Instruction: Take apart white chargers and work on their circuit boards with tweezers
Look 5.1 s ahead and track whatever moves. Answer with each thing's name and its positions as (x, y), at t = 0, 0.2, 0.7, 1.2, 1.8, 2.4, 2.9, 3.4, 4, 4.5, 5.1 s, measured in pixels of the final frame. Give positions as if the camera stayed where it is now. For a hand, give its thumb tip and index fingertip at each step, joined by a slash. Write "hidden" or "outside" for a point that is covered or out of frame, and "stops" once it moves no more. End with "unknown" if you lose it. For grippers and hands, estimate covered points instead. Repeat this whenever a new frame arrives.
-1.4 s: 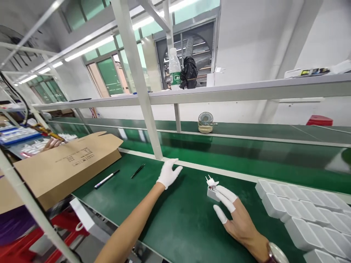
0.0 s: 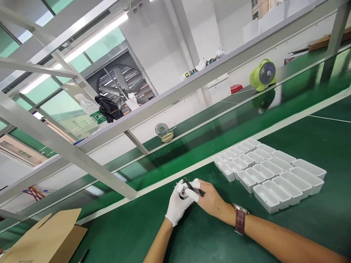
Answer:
black tweezers: (195, 190) (195, 179) (198, 179) (193, 188) (187, 206) (191, 199) (191, 204) (191, 214) (191, 214) (191, 216) (190, 213)
white charger with loose plug cap: (183, 191) (184, 191) (175, 199) (173, 196) (178, 203) (177, 205) (180, 206) (181, 208) (183, 207) (183, 208) (187, 210)
left hand: (194, 197)/(188, 183) (194, 191)/(191, 190) (168, 186)/(175, 183) (163, 189)/(174, 188) (165, 193)/(180, 192) (172, 191)/(175, 193) (173, 192)/(177, 195) (176, 194)/(179, 196) (177, 193)/(180, 196) (179, 194)/(182, 198) (183, 198)/(186, 199)
right hand: (187, 193)/(184, 191) (191, 182)/(188, 180) (195, 179)/(194, 176) (190, 192)/(192, 188) (184, 208)/(183, 207) (187, 204)/(186, 203) (188, 212)/(186, 205) (191, 219)/(183, 215) stops

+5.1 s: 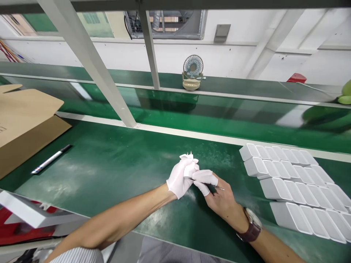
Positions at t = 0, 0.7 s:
left hand: (193, 159)/(195, 161) (187, 152)/(191, 156)

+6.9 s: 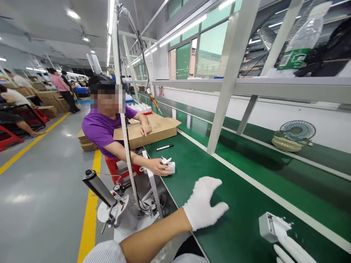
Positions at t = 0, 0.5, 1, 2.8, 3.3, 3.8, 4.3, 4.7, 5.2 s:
second white charger: (169, 167) (172, 166) (184, 168) (194, 184) (210, 185) (237, 217) (233, 219) (251, 227) outside
left hand: (226, 207)/(222, 183) (170, 171)/(169, 151) (180, 169)/(186, 156) (185, 188)/(187, 173) (206, 190)/(205, 178) (228, 212)/(233, 213) (220, 215)/(228, 220) (234, 222)/(243, 213) (239, 230)/(244, 222)

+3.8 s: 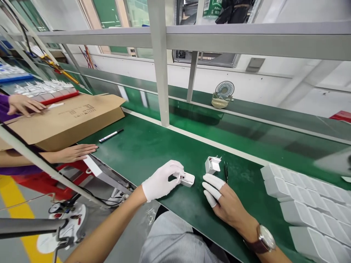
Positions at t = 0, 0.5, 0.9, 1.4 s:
second white charger: (186, 179) (184, 182) (197, 181) (311, 189)
left hand: (181, 178)/(185, 177) (176, 183)/(182, 184) (187, 183)/(192, 172) (191, 185)/(194, 178)
right hand: (208, 194)/(203, 182) (196, 200)/(190, 184) (200, 194)/(194, 183) (312, 213)/(338, 203)

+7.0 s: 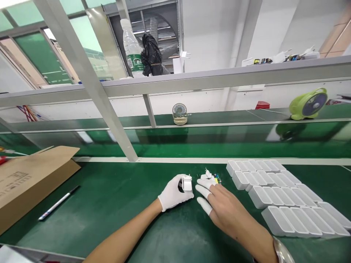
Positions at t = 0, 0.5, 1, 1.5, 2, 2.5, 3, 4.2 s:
black tweezers: (200, 181) (200, 181) (200, 181) (200, 181) (200, 181) (197, 192) (201, 183) (190, 203)
white charger with loose plug cap: (186, 184) (177, 183) (179, 184) (179, 183) (172, 179) (170, 181) (171, 183) (177, 191)
left hand: (194, 195)/(190, 179) (173, 172)/(183, 179) (171, 172)/(185, 180) (171, 172)/(183, 176) (166, 168)/(180, 173) (167, 169)/(177, 176) (169, 171)/(176, 177) (179, 179)/(181, 184)
right hand: (205, 199)/(200, 196) (189, 199)/(183, 182) (190, 201)/(186, 181) (191, 200)/(186, 182) (211, 193)/(198, 189) (194, 193)/(189, 187) (195, 189)/(195, 183) (186, 209)/(179, 200)

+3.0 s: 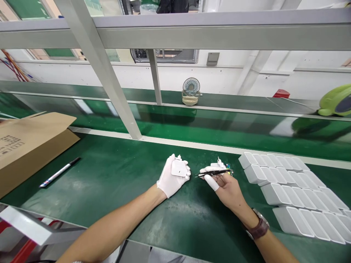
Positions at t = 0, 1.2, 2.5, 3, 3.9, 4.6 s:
black tweezers: (214, 172) (203, 193) (213, 183) (209, 185) (195, 198) (195, 198)
white charger with loose plug cap: (179, 168) (185, 177) (176, 166) (175, 165) (185, 169) (189, 167)
left hand: (176, 154)/(185, 162) (188, 165)/(190, 170) (169, 153)/(183, 160) (167, 153)/(182, 160) (190, 165)/(186, 154) (193, 173)/(189, 160)
right hand: (207, 178)/(206, 171) (195, 196)/(190, 188) (206, 184)/(204, 175) (202, 188)/(199, 177) (197, 186)/(193, 173) (200, 181)/(197, 169)

